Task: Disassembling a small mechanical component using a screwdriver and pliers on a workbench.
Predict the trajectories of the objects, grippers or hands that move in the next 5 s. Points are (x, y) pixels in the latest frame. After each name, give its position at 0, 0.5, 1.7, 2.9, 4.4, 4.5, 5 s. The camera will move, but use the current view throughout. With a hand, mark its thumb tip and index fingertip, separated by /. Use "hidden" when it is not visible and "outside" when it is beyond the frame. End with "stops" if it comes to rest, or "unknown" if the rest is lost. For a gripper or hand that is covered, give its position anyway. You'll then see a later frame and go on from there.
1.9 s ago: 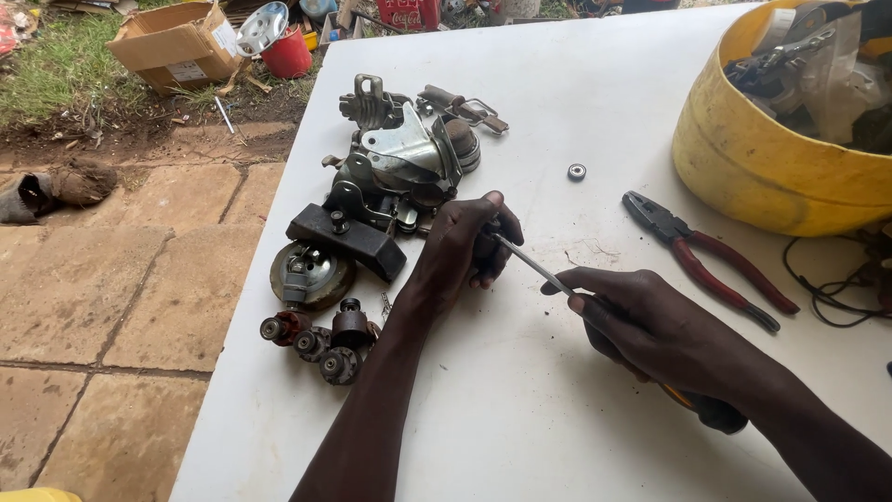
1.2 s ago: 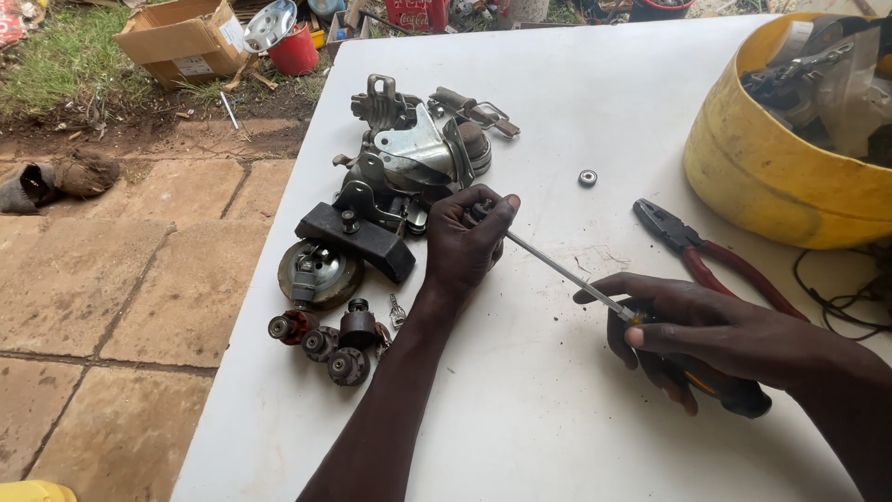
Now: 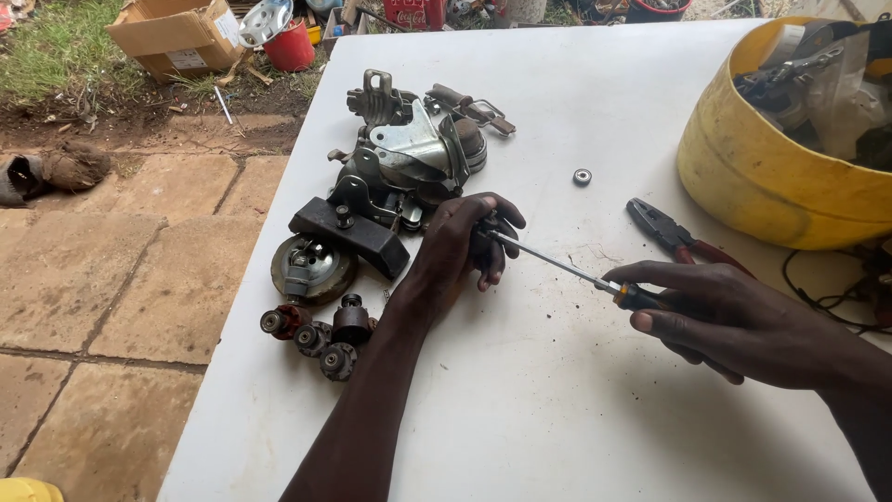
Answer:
screwdriver with black and orange handle: (624, 296) (631, 299) (603, 299) (570, 316) (606, 294) (601, 299) (587, 314)
dark cylindrical lock barrel with metal pin: (484, 243) (492, 237) (484, 229) (468, 225) (468, 215) (460, 212) (467, 226)
left hand: (493, 203)/(522, 230) (500, 186)/(511, 240) (489, 184)/(493, 229) (456, 174)/(476, 217) (455, 181)/(475, 187) (443, 179)/(472, 181) (467, 185)/(478, 190)
right hand: (641, 319)/(604, 284) (649, 315)/(614, 297) (609, 318)/(578, 289) (574, 329)/(540, 295) (612, 317)/(577, 276) (607, 320)/(568, 286) (588, 339)/(563, 296)

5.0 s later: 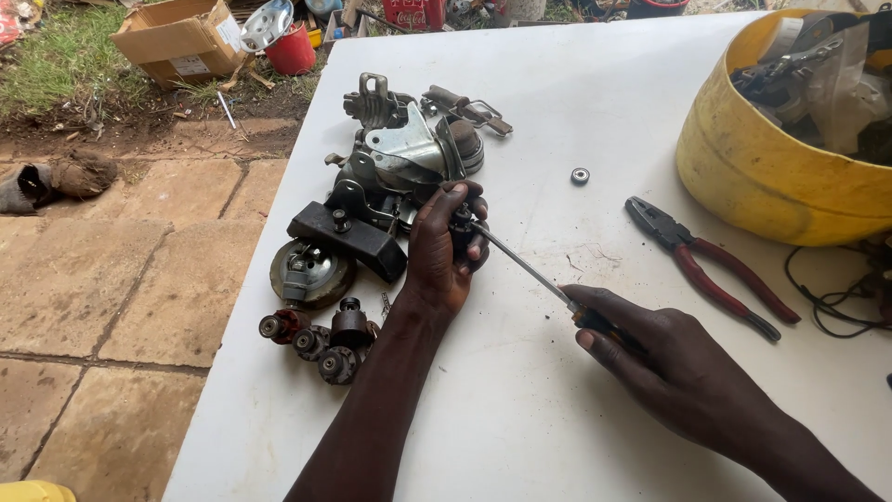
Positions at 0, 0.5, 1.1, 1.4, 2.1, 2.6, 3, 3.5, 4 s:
screwdriver with black and orange handle: (584, 315) (584, 311) (569, 322) (577, 313) (566, 331) (553, 334) (548, 339) (552, 337) (658, 307)
dark cylindrical lock barrel with metal pin: (463, 229) (475, 228) (468, 226) (478, 225) (471, 227) (464, 226) (462, 225) (468, 223) (484, 234)
left hand: (462, 187)/(473, 192) (465, 185)/(489, 213) (457, 184)/(489, 208) (470, 185)/(486, 221) (441, 174)/(477, 219) (430, 176)/(475, 218) (430, 175)/(473, 217) (436, 171)/(481, 214) (455, 177)/(499, 222)
right hand: (585, 340)/(560, 297) (588, 334)/(564, 295) (570, 348)/(555, 301) (580, 336)/(563, 299) (566, 351)/(536, 317) (556, 346)/(523, 318) (552, 348)/(519, 326) (551, 344)/(516, 327) (658, 333)/(647, 288)

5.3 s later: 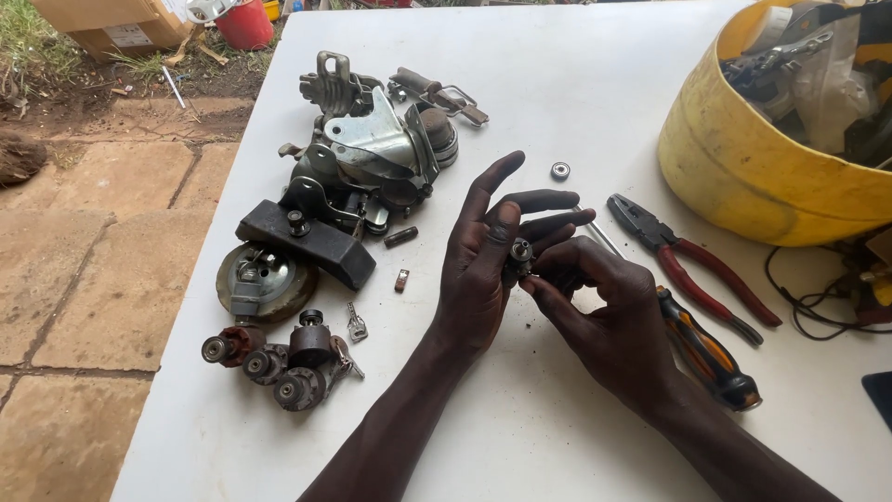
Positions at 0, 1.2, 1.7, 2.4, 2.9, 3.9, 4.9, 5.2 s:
dark cylindrical lock barrel with metal pin: (519, 257) (540, 269) (546, 259) hidden hidden (320, 411) stops
left hand: (508, 205)/(524, 156) (531, 216)/(554, 180) (488, 188)/(544, 171) (474, 174)/(550, 170) (470, 181)/(536, 169) (521, 209)/(574, 208) (543, 221)/(589, 211) (553, 227)/(595, 217)
right hand: (528, 280)/(534, 279) (532, 285)/(538, 266) (565, 271)/(556, 242) (250, 406)/(227, 423) (250, 425)/(264, 438) (862, 34)/(853, 4) (756, 114)/(732, 65) (758, 106)/(767, 86)

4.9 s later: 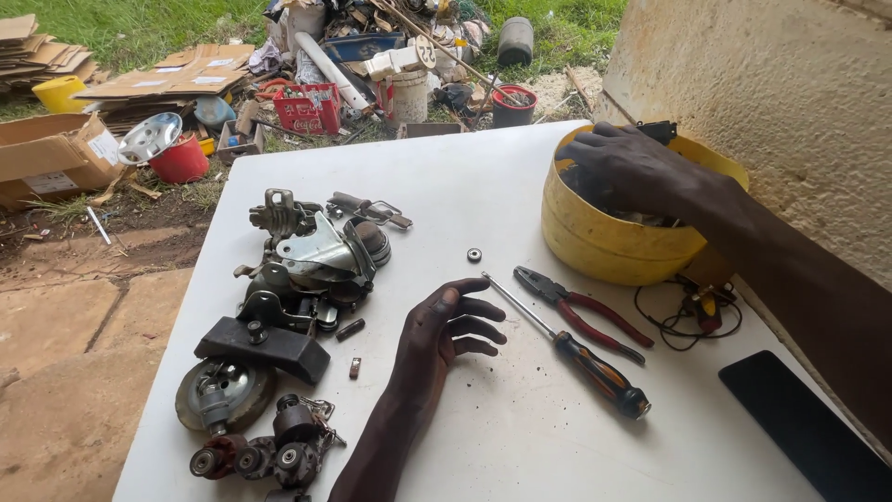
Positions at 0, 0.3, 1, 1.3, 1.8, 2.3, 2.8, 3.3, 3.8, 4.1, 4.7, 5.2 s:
brownish round ignition lock barrel: hidden hidden (617, 165) (634, 165) (671, 130) (509, 288) (498, 307) (460, 288) (470, 299) (477, 306) (456, 299) (466, 302)
bunch of small keys: hidden hidden hidden hidden hidden hidden (485, 300) (478, 307) (481, 323) (483, 335) (471, 323) (445, 300)
left hand: (452, 291)/(489, 280) (459, 295)/(494, 284) (613, 194)/(606, 147) (619, 197)/(603, 181) (604, 181)/(611, 149) (488, 281)/(494, 261) (508, 326)/(501, 284) (470, 296)/(465, 277) (476, 305)/(467, 284) (485, 315)/(476, 290) (462, 300)/(455, 280) (472, 303)/(464, 282)
right hand: (591, 195)/(566, 166) (592, 190)/(592, 177) (611, 202)/(606, 158) (619, 196)/(614, 156) (661, 129)/(659, 113) (501, 286)/(487, 267) (511, 293)/(488, 268) (517, 287)/(490, 273) (492, 311)/(497, 310) (496, 313)/(492, 307) (511, 289)/(483, 296) (487, 330)/(485, 327)

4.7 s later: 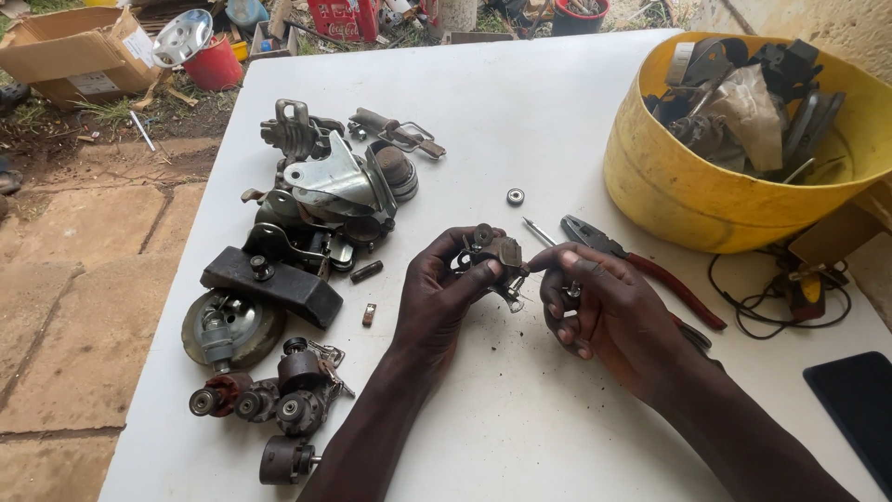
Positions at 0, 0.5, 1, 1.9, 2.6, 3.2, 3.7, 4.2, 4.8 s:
brownish round ignition lock barrel: (495, 259) (507, 265) (490, 250) (499, 252) (506, 259) (498, 254) (512, 253) (520, 285) (514, 283)
bunch of small keys: (510, 290) (482, 261) (508, 276) (519, 288) (521, 295) (474, 257) (486, 254) (520, 294) (511, 289)
left hand: (502, 264)/(496, 236) (514, 269)/(507, 240) (483, 252)/(486, 229) (503, 259)/(503, 230) (514, 270)/(509, 238) (507, 259)/(497, 231) (513, 263)/(505, 236) (537, 300)/(542, 260) (530, 303)/(529, 226)
right hand: (565, 257)/(528, 259) (529, 301)/(526, 296) (556, 279)/(545, 266) (585, 255)/(552, 256) (556, 273)/(531, 267) (530, 292)/(527, 272) (544, 288)/(536, 271) (566, 258)/(553, 258) (548, 270)/(545, 266)

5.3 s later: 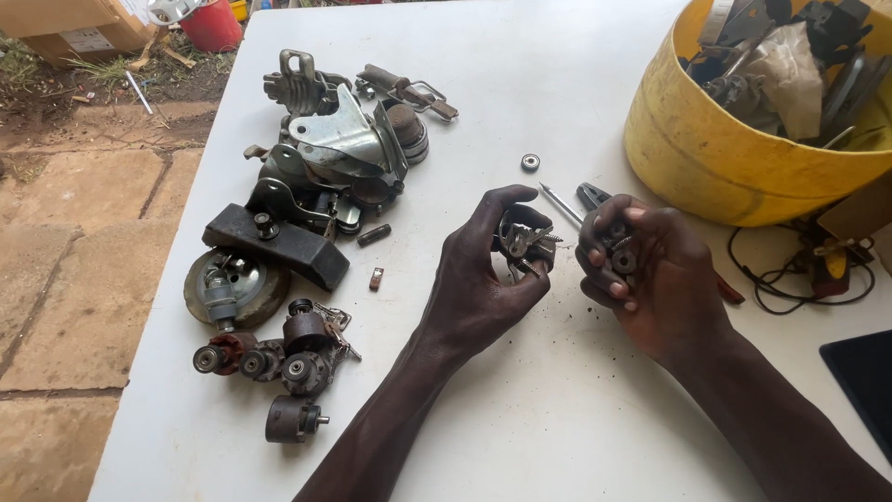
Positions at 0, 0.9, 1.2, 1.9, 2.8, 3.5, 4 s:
flat metal bracket plate: (620, 251) (606, 276) (609, 269) (614, 260) hidden hidden hidden
bunch of small keys: (527, 240) (543, 239) (539, 236) (539, 247) (551, 235) (874, 67) hidden
left hand: (538, 267)/(538, 204) (541, 267)/(551, 204) (545, 265)/(552, 212) (528, 265)/(539, 191) (538, 254)/(552, 220) (503, 229)/(522, 224) (516, 238)/(537, 217)
right hand: (628, 217)/(605, 233) (579, 233)/(565, 244) (584, 229)/(568, 238) (615, 200)/(571, 232) (564, 245)/(546, 287) (889, 63)/(885, 73) (709, 190)/(685, 189)

